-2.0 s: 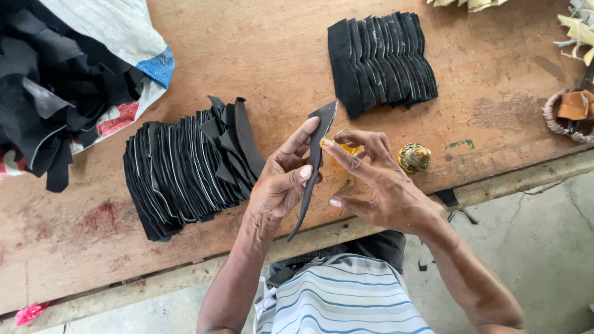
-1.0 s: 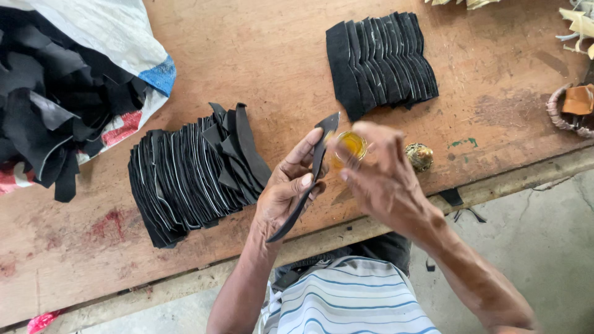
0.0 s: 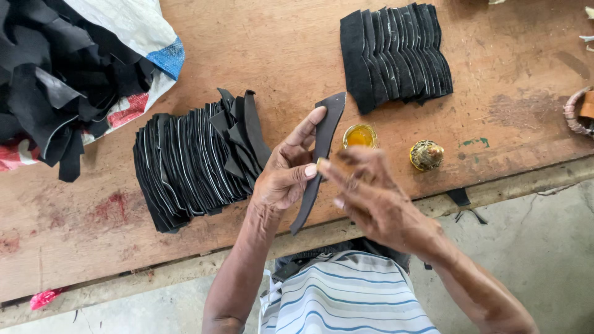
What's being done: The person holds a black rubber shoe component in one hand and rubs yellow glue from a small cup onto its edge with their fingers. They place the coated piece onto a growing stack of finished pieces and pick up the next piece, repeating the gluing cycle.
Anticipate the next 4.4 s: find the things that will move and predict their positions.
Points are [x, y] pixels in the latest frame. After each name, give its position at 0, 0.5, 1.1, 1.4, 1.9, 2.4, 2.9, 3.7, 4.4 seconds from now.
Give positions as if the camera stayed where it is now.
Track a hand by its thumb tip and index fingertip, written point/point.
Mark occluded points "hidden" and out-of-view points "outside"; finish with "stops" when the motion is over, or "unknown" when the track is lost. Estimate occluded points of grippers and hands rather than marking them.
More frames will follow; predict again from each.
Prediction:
black rubber shoe piece: [320, 156] [310, 144] [311, 138] [319, 135] [326, 130] [313, 118] [321, 122] [334, 136] [355, 185]
left hand: [316, 170]/[321, 114] [306, 171]/[306, 136] [310, 175]/[308, 131] [312, 184]/[314, 126] [321, 179]/[322, 118] [318, 158]/[308, 107] [321, 164]/[316, 108] [321, 184]/[327, 125] [316, 211]/[350, 168]
right hand: [338, 204]/[324, 172] [363, 182]/[359, 147] [384, 188]/[379, 158] [364, 209]/[373, 148] [337, 228]/[333, 155] [338, 207]/[329, 178] [343, 186]/[333, 157] [338, 197]/[342, 144] [373, 150]/[407, 113]

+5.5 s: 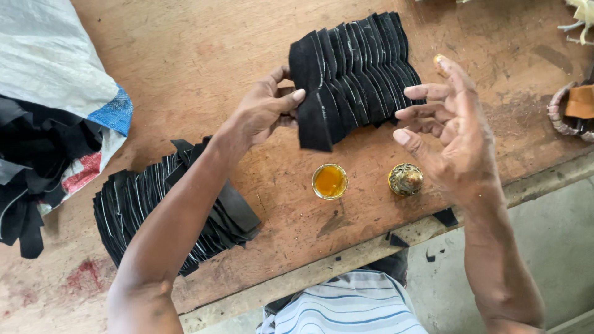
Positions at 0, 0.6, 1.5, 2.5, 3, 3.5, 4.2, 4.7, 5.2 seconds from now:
black rubber shoe piece with curled tip: [232, 202] [232, 202] [225, 187] [271, 236] [281, 261] [281, 269] [270, 258] [271, 262] [275, 266]
left hand: [304, 91]/[304, 75] [304, 85]/[293, 71] [222, 143]/[210, 133] [263, 183]/[260, 154] [285, 208]/[282, 167] [286, 207]/[279, 160] [289, 196]/[269, 139] [293, 204]/[283, 146] [292, 216]/[290, 157]
right hand: [400, 131]/[445, 57] [401, 138]/[442, 72] [347, 210]/[341, 168] [431, 185]/[482, 123] [322, 246]/[312, 171] [317, 247]/[299, 179] [328, 219]/[305, 213] [334, 201]/[308, 191] [335, 205]/[312, 195]

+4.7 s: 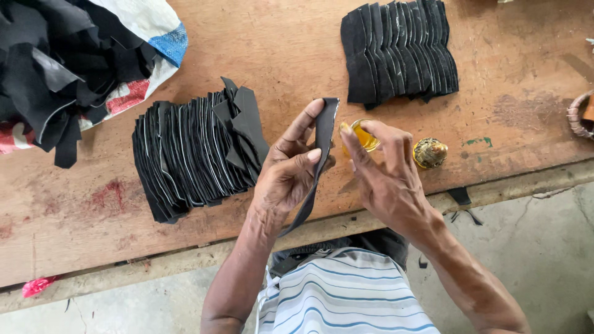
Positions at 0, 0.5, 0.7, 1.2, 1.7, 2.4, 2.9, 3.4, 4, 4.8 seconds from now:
black rubber shoe piece with curled tip: [317, 167] [315, 178] [316, 181] [319, 183] [314, 163] [316, 153] [317, 140] [324, 136] [310, 121] [318, 126]
left hand: [321, 155]/[320, 103] [319, 165]/[324, 115] [319, 170]/[328, 121] [320, 173]/[329, 123] [318, 156]/[313, 102] [310, 166]/[309, 130] [315, 170]/[310, 121] [326, 176]/[317, 115] [318, 158]/[303, 97] [321, 161]/[312, 102]
right hand: [354, 168]/[338, 144] [357, 168]/[343, 147] [348, 164]/[342, 136] [345, 159]/[350, 122] [332, 208]/[319, 182] [359, 172]/[358, 139] [402, 154]/[427, 117] [336, 225]/[335, 146] [336, 220]/[333, 182] [331, 205]/[328, 171]

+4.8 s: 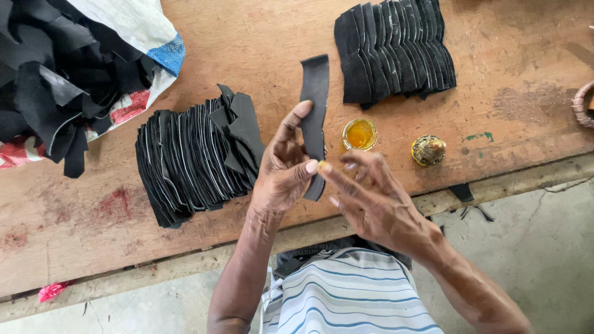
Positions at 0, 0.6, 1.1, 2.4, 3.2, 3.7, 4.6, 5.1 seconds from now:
black rubber shoe piece with curled tip: [314, 128] [328, 144] [332, 164] [338, 73] [341, 67] [344, 62] stops
black rubber shoe piece: [247, 128] [247, 128] [247, 128] [247, 128] [247, 128] [247, 128] [281, 139] [300, 153]
left hand: [317, 163]/[308, 104] [320, 185]/[325, 121] [311, 208]/[329, 145] [330, 84]/[324, 59] [334, 81]/[316, 55] [335, 92]/[334, 69] [271, 114]/[265, 103] [296, 150]/[285, 112]
right hand: [331, 206]/[324, 172] [347, 162]/[338, 134] [353, 141]/[362, 98] [403, 146]/[454, 92] [401, 152]/[440, 103] [379, 170]/[396, 120] [356, 170]/[368, 144] [385, 156]/[391, 124]

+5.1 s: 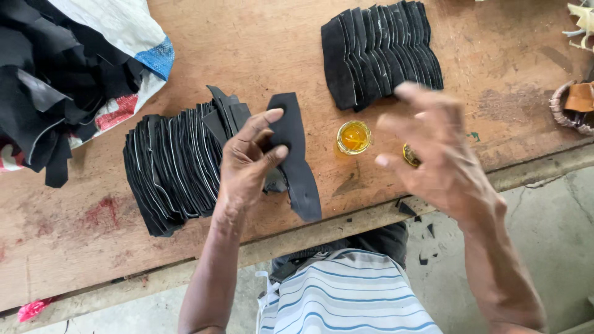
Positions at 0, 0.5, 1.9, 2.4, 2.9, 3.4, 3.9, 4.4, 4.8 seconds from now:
black rubber shoe piece: [293, 156] [313, 189] [315, 176] [315, 187] [307, 155] [300, 131] [303, 127] [300, 119] [296, 114]
left hand: [290, 153]/[278, 116] [307, 192]/[313, 139] [312, 175]/[315, 124] [310, 187]/[314, 145] [301, 170]/[304, 119] [294, 152]/[282, 119] [301, 161]/[296, 116] [301, 154]/[292, 108] [297, 152]/[287, 107]
right hand: [378, 157]/[384, 126] [339, 201]/[343, 120] [336, 173]/[336, 134] [341, 154]/[357, 95] [332, 216]/[315, 197] [353, 183]/[352, 148] [358, 159]/[376, 132] [323, 221]/[314, 178] [326, 206]/[320, 175]

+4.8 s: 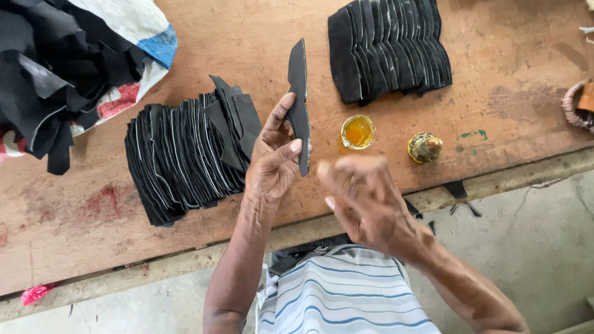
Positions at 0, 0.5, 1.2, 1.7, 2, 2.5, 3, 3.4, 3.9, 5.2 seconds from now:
black rubber shoe piece: [300, 107] [308, 117] [307, 110] [315, 129] [318, 140] [277, 117] [323, 60] [331, 64] [336, 56] [336, 56]
black rubber shoe piece: [248, 124] [248, 124] [248, 124] [248, 124] [248, 124] [248, 124] [248, 124] [248, 124] [248, 124] [280, 152]
left hand: [300, 146]/[291, 100] [302, 157]/[303, 107] [307, 148]/[298, 102] [305, 170]/[309, 119] [306, 180]/[315, 128] [262, 125]/[264, 100] [319, 60]/[315, 49] [330, 66]/[318, 55] [286, 88]/[277, 80] [277, 164]/[268, 121]
right hand: [328, 201]/[322, 170] [316, 196]/[303, 173] [334, 190]/[322, 164] [330, 173]/[320, 141] [354, 162]/[322, 147] [392, 134]/[440, 83] [405, 175]/[469, 109] [398, 173]/[447, 110] [383, 159]/[398, 101] [477, 138]/[534, 95]

